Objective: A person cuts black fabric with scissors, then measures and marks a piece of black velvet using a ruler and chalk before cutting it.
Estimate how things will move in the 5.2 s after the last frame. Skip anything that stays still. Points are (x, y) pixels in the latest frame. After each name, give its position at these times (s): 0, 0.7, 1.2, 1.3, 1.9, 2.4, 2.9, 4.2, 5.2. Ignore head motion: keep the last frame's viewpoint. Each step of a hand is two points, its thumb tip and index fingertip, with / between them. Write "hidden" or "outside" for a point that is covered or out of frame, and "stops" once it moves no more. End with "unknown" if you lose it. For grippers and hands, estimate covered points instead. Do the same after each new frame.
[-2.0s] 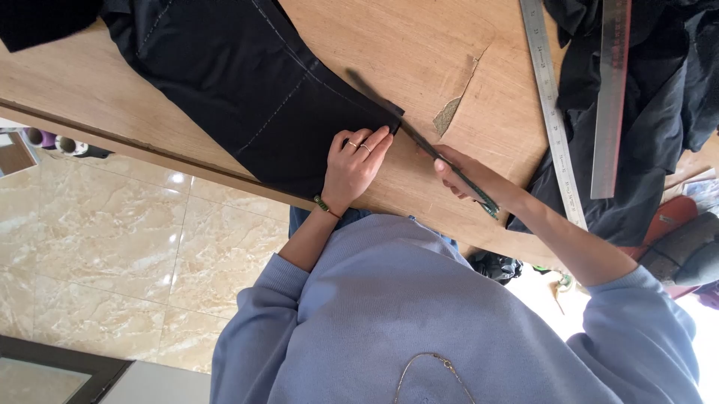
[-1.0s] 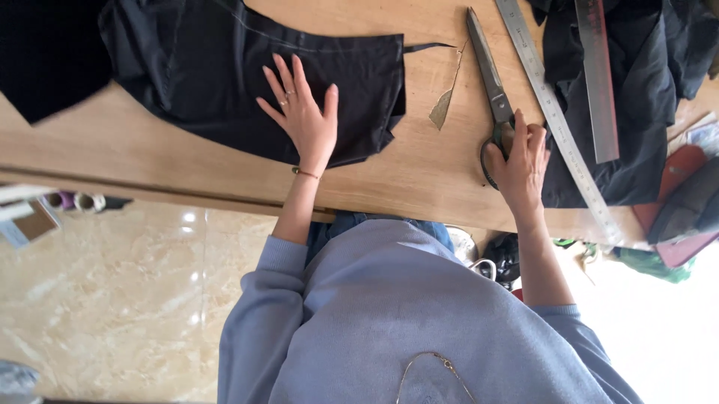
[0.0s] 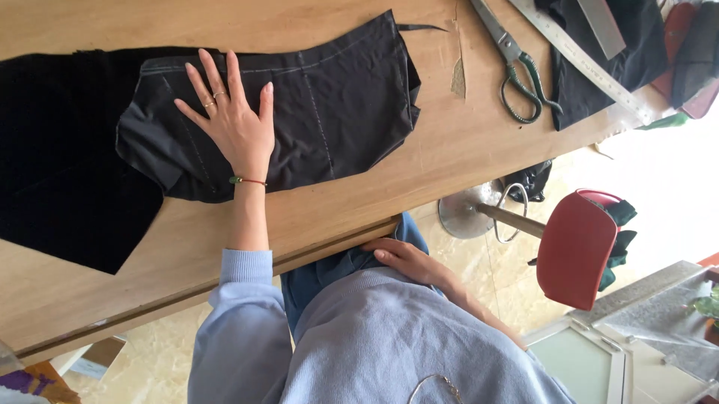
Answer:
chalk-marked black fabric panel: (275, 118) (273, 117) (271, 117) (274, 121) (267, 123) (285, 128) (234, 44) (196, 120) (188, 114)
cut black velvet panel: (67, 157) (67, 157) (67, 157) (67, 157) (67, 157) (67, 157) (67, 157) (269, 164) (186, 120)
left hand: (269, 80)/(228, 50) (263, 82)/(218, 55) (180, 103)/(120, 77) (164, 101)/(102, 78) (103, 105)/(104, 100) (135, 165)/(113, 151) unknown
right hand: (375, 252)/(363, 249) (402, 216)/(407, 196) (400, 92)/(412, 87) (396, 71)/(409, 66) (389, 71)/(402, 64) (414, 72)/(423, 75) (490, 2)/(506, 9) unknown

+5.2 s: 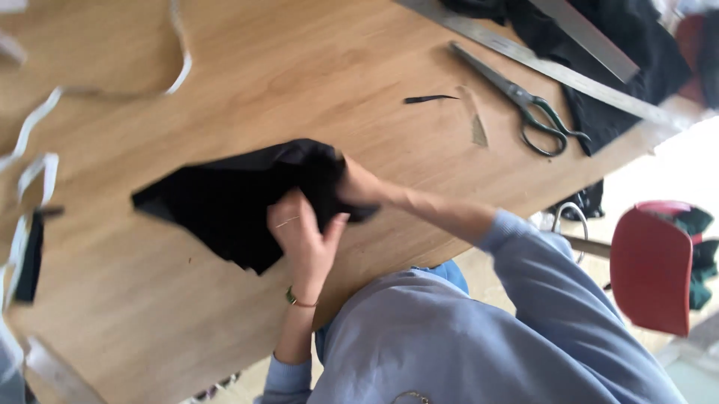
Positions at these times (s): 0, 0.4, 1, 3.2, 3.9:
green-handled tailor's scissors: (520, 98) (520, 98) (490, 97) (427, 140) (421, 122)
clear ruler with red edge: (586, 39) (586, 39) (586, 39) (586, 39) outside
left hand: (344, 215)/(305, 197) (313, 220)/(279, 200) (308, 219)/(279, 200) (326, 216)/(297, 210) (411, 134)/(414, 111)

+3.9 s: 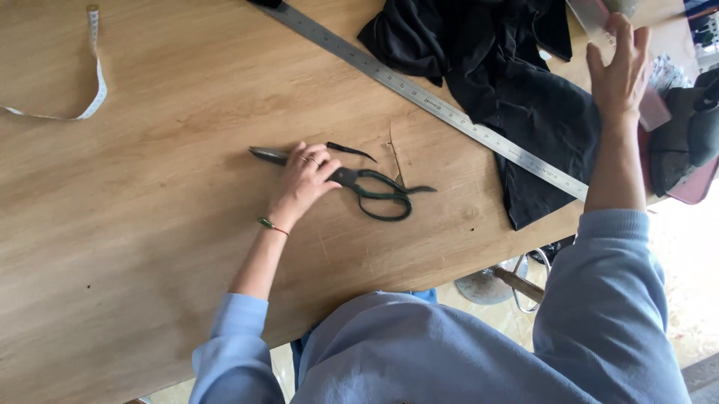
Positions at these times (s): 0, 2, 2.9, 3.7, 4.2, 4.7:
green-handled tailor's scissors: (343, 176) (311, 108) stops
large black velvet remnant: (511, 90) (444, 47) (300, 226) (263, 238) (244, 202) (233, 180)
clear ruler with red edge: (640, 45) (606, 86) stops
thin black fabric scrap: (351, 150) (336, 75) hidden hidden hidden hidden
left hand: (336, 184)/(337, 164) (329, 202)/(316, 177) (98, 300)/(80, 300) (293, 256)/(296, 256) unknown
right hand: (592, 44)/(612, 16) (708, 47)/outside (409, 225)/(418, 201) (509, 113)/(505, 110) unknown

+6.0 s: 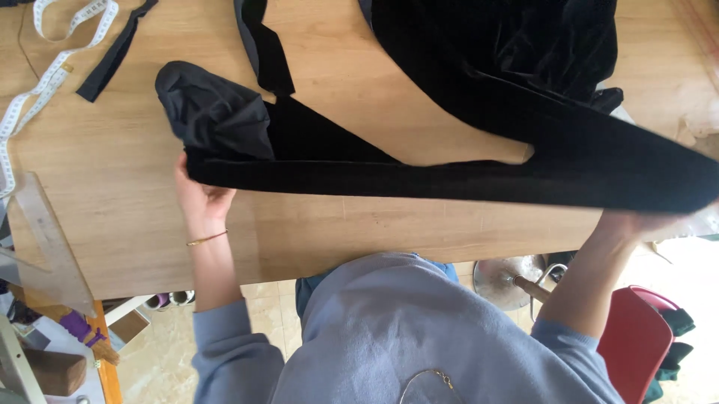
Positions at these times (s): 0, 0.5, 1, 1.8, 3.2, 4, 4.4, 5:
large black velvet remnant: (449, 146) (418, 132) (392, 120) (395, 124) (356, 125) (388, 137) (380, 150) (383, 162)

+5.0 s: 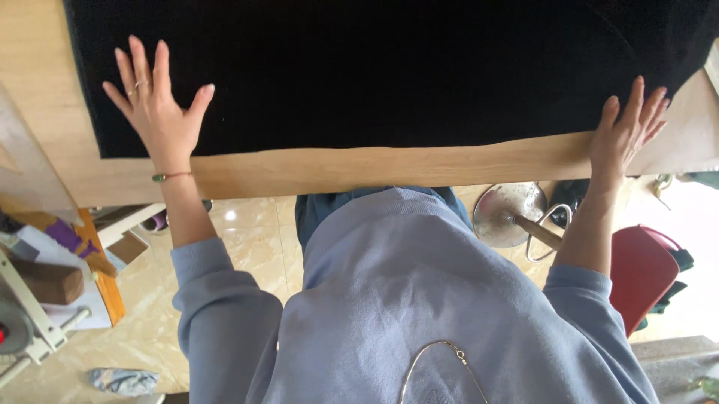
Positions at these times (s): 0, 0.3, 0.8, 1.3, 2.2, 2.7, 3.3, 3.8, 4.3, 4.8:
large black velvet remnant: (388, 73) (381, 68) (373, 74) (379, 75) (401, 68) (396, 68) (400, 68) (394, 72) stops
left hand: (211, 84)/(163, 43) (263, 110)/(234, 81) (302, 129)/(289, 97) (252, 116)/(223, 82) (246, 124)/(203, 112) (153, 155)/(118, 157) (216, 127)/(176, 118) (209, 139)/(170, 142) (201, 155)/(165, 162) (201, 155)/(166, 164)
right hand: (613, 96)/(640, 77) (450, 133)/(462, 110) (406, 176)/(409, 165) (521, 125)/(527, 130) (598, 74)/(621, 37) (599, 82)/(619, 51) (603, 97)/(633, 71) (710, 102)/outside outside outside

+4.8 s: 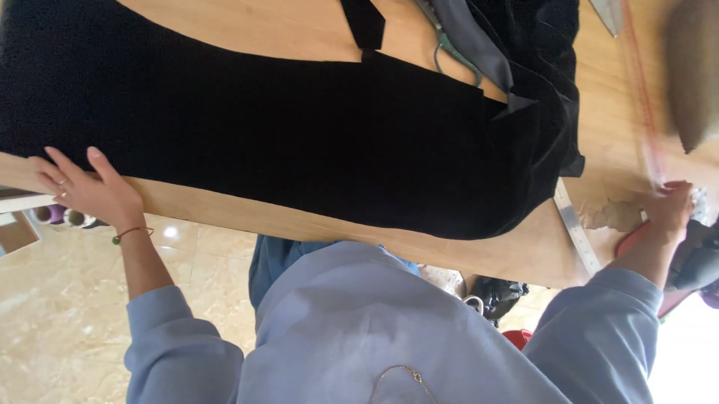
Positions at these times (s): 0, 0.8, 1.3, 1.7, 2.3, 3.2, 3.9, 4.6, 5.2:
clear ruler with red edge: (640, 95) (508, 86) (220, 151) (204, 161) (222, 162) (219, 172) (219, 172) (173, 171) (194, 166)
white tailor's chalk: hidden hidden hidden hidden hidden hidden hidden (153, 129) outside
left hand: (89, 148)/(48, 147) (96, 147)/(55, 145) (24, 148)/outside (33, 143)/(13, 119) (23, 147)/outside (160, 177)/(122, 164) (163, 191)/(122, 181) (45, 164)/(31, 146) (115, 185)/(72, 139)
right hand: (642, 199)/(670, 184) (493, 174)/(512, 165) (316, 198)/(322, 174) (313, 206)/(326, 174) (426, 244)/(427, 234) (659, 247)/(674, 237) (663, 232)/(679, 236) (164, 135)/(153, 119) outside

